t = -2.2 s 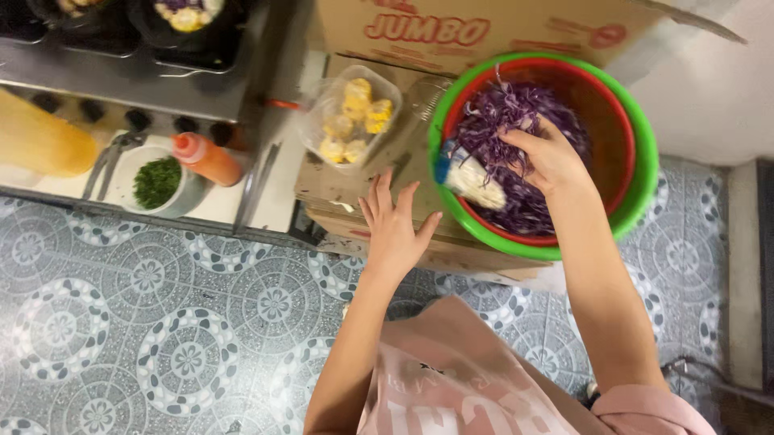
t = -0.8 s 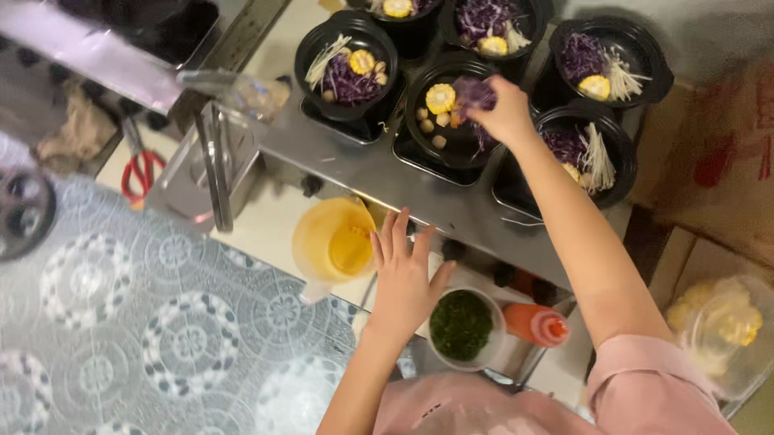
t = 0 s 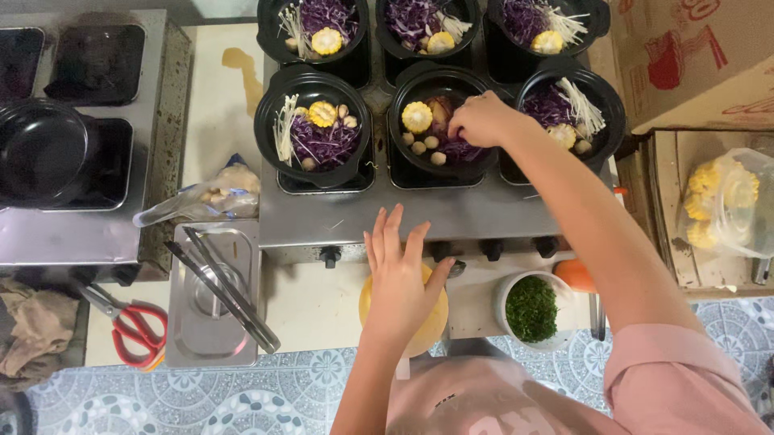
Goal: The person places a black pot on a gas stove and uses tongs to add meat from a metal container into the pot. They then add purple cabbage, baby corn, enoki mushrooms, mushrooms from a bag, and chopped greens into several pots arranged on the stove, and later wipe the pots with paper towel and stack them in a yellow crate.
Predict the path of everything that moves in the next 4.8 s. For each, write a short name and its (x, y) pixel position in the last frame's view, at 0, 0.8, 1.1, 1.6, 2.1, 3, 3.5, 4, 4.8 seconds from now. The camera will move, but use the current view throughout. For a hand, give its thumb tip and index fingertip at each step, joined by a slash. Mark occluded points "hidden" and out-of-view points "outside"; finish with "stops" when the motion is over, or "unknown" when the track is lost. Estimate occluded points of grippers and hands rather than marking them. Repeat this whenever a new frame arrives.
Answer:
pinch of purple cabbage shreds: hidden hidden hidden hidden (476, 93) (678, 184) outside outside hidden
left hand: (450, 263)/(426, 224) (460, 264)/(438, 226) (458, 264)/(437, 227) (460, 262)/(439, 225) (458, 261)/(437, 224) (574, 319)/(568, 276) outside outside outside
right hand: (463, 134)/(450, 135) (497, 129)/(501, 126) (474, 143)/(464, 119) (468, 114)/(462, 108) (483, 87)/(481, 80) (701, 192)/(708, 175) outside outside outside

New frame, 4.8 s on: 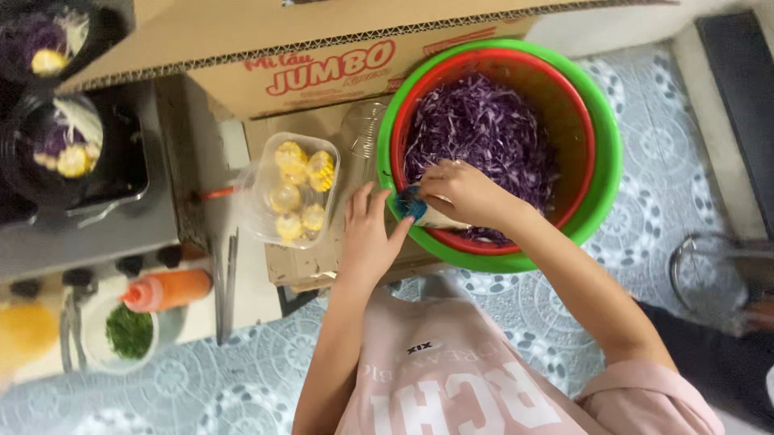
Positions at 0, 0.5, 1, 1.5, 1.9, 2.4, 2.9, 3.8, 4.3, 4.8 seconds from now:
blue-topped bag of enoki mushrooms: (423, 210) (463, 193) (370, 269) (242, 412) outside outside outside outside outside outside
left hand: (411, 221)/(386, 188) (483, 224)/(417, 162) (394, 254)/(357, 243) (278, 393)/(226, 381) outside (22, 394)/outside outside outside outside outside
right hand: (429, 204)/(424, 198) (490, 176)/(483, 176) (393, 258)/(391, 253) (260, 418)/(227, 411) outside outside outside outside outside outside

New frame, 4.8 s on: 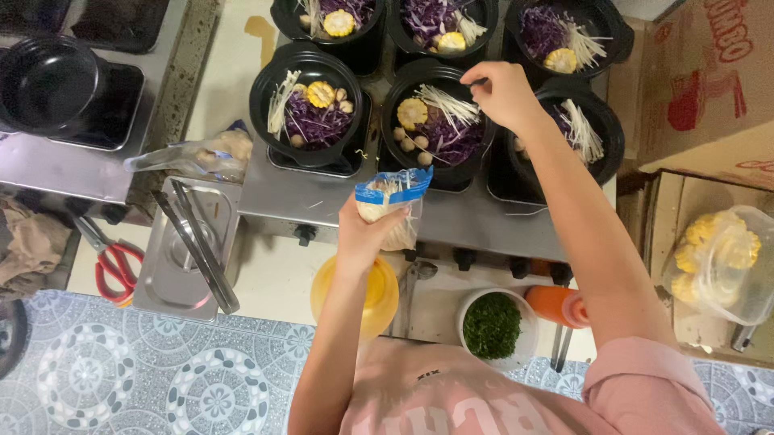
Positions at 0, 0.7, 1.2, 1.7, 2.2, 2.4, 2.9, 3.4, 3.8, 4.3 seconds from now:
blue-topped bag of enoki mushrooms: (392, 205) (439, 238) (457, 256) (465, 260) (463, 252) (457, 237) (428, 213) (423, 218) (429, 221) (438, 244)
small bunch of enoki mushrooms: hidden hidden hidden (496, 261) (514, 238) (508, 219) (495, 117) (443, 94) (452, 101) (452, 101)
left hand: (405, 211)/(393, 191) (461, 257)/(445, 218) (475, 275)/(462, 238) (479, 277)/(470, 245) (477, 265)/(470, 238) (468, 247)/(459, 228) (436, 220)/(427, 206) (435, 226)/(424, 213) (446, 231)/(426, 214) (454, 252)/(436, 227)
right hand: (473, 92)/(464, 83) (471, 243)/(465, 225) (485, 262)/(477, 249) (499, 269)/(490, 249) (513, 236)/(513, 228) (520, 210)/(519, 203) (526, 105)/(530, 99) (462, 105)/(460, 100) (471, 148)/(473, 141) (459, 250)/(457, 234)

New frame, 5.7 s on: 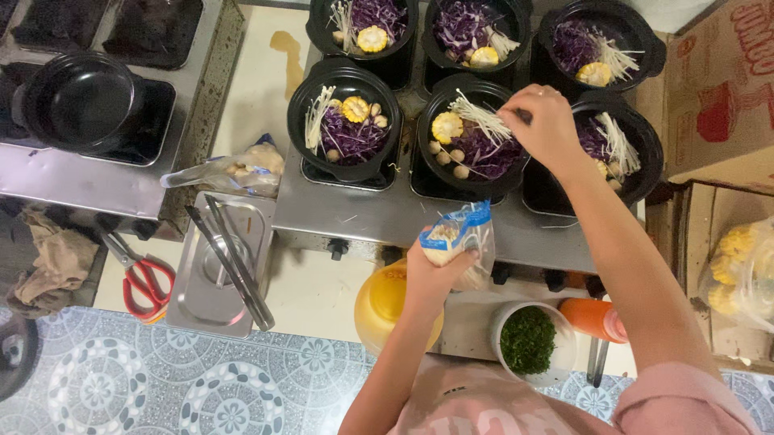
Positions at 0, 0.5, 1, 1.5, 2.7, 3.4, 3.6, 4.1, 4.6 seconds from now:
blue-topped bag of enoki mushrooms: (458, 242) (452, 249) (517, 344) (521, 379) (290, 239) (317, 208) (315, 210) (304, 222) (307, 244)
few enoki mushroom strands: hidden hidden hidden hidden hidden (325, 129) (336, 88) (305, 120) (305, 120)
left hand: (474, 254)/(460, 237) (471, 263)/(452, 243) (532, 339)/(504, 309) (533, 377)/(504, 353) (310, 252)/(302, 234) (318, 219)/(314, 205) (316, 221)/(312, 208) (309, 230)/(306, 218) (324, 253)/(311, 234)
right hand: (503, 118)/(504, 115) (518, 232)/(507, 229) (567, 368)/(570, 364) (555, 396)/(560, 378) (297, 239)/(283, 217) (355, 122)/(354, 116) (354, 89)/(354, 83) (316, 157)/(313, 153) (314, 243)/(323, 223)

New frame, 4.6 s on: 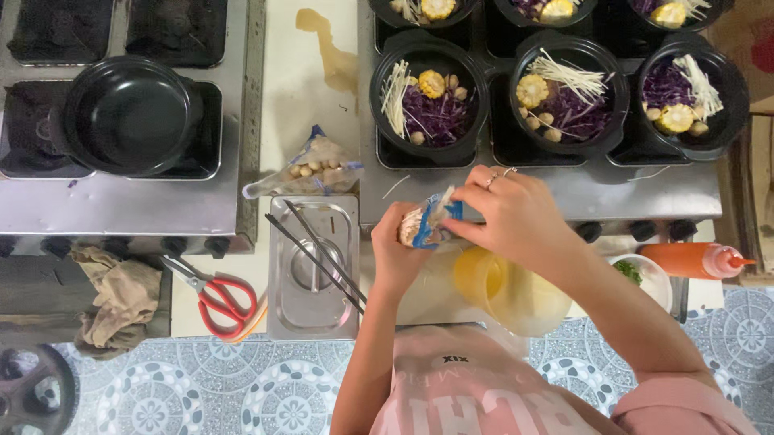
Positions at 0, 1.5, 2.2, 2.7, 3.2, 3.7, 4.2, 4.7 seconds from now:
blue-topped bag of enoki mushrooms: (429, 224) (387, 204) (512, 285) outside outside outside outside outside
few enoki mushroom strands: (443, 202) (407, 90) (411, 97) (411, 97) hidden hidden hidden hidden
left hand: (437, 231)/(422, 213) (394, 215)/(385, 204) (519, 307)/(508, 274) outside/(718, 422) outside outside outside outside
right hand: (450, 221)/(457, 199) (406, 119)/(407, 107) (545, 279)/(524, 256) outside outside outside outside outside

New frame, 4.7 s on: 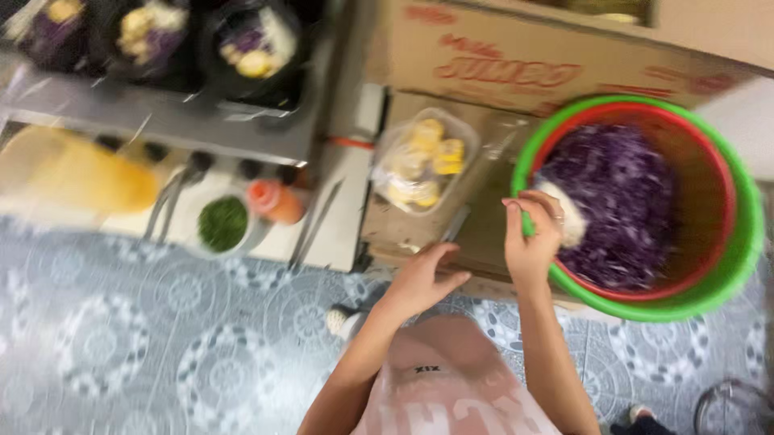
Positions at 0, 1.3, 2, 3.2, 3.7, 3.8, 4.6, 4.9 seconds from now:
white tub of chopped greens: (224, 224) (224, 224) (191, 214) outside outside outside outside outside
left hand: (463, 273)/(455, 249) (155, 282)/(165, 278) (184, 240)/(196, 244) outside outside outside outside outside
right hand: (503, 207)/(504, 201) (135, 289)/(129, 270) (191, 253)/(193, 248) outside outside outside outside outside

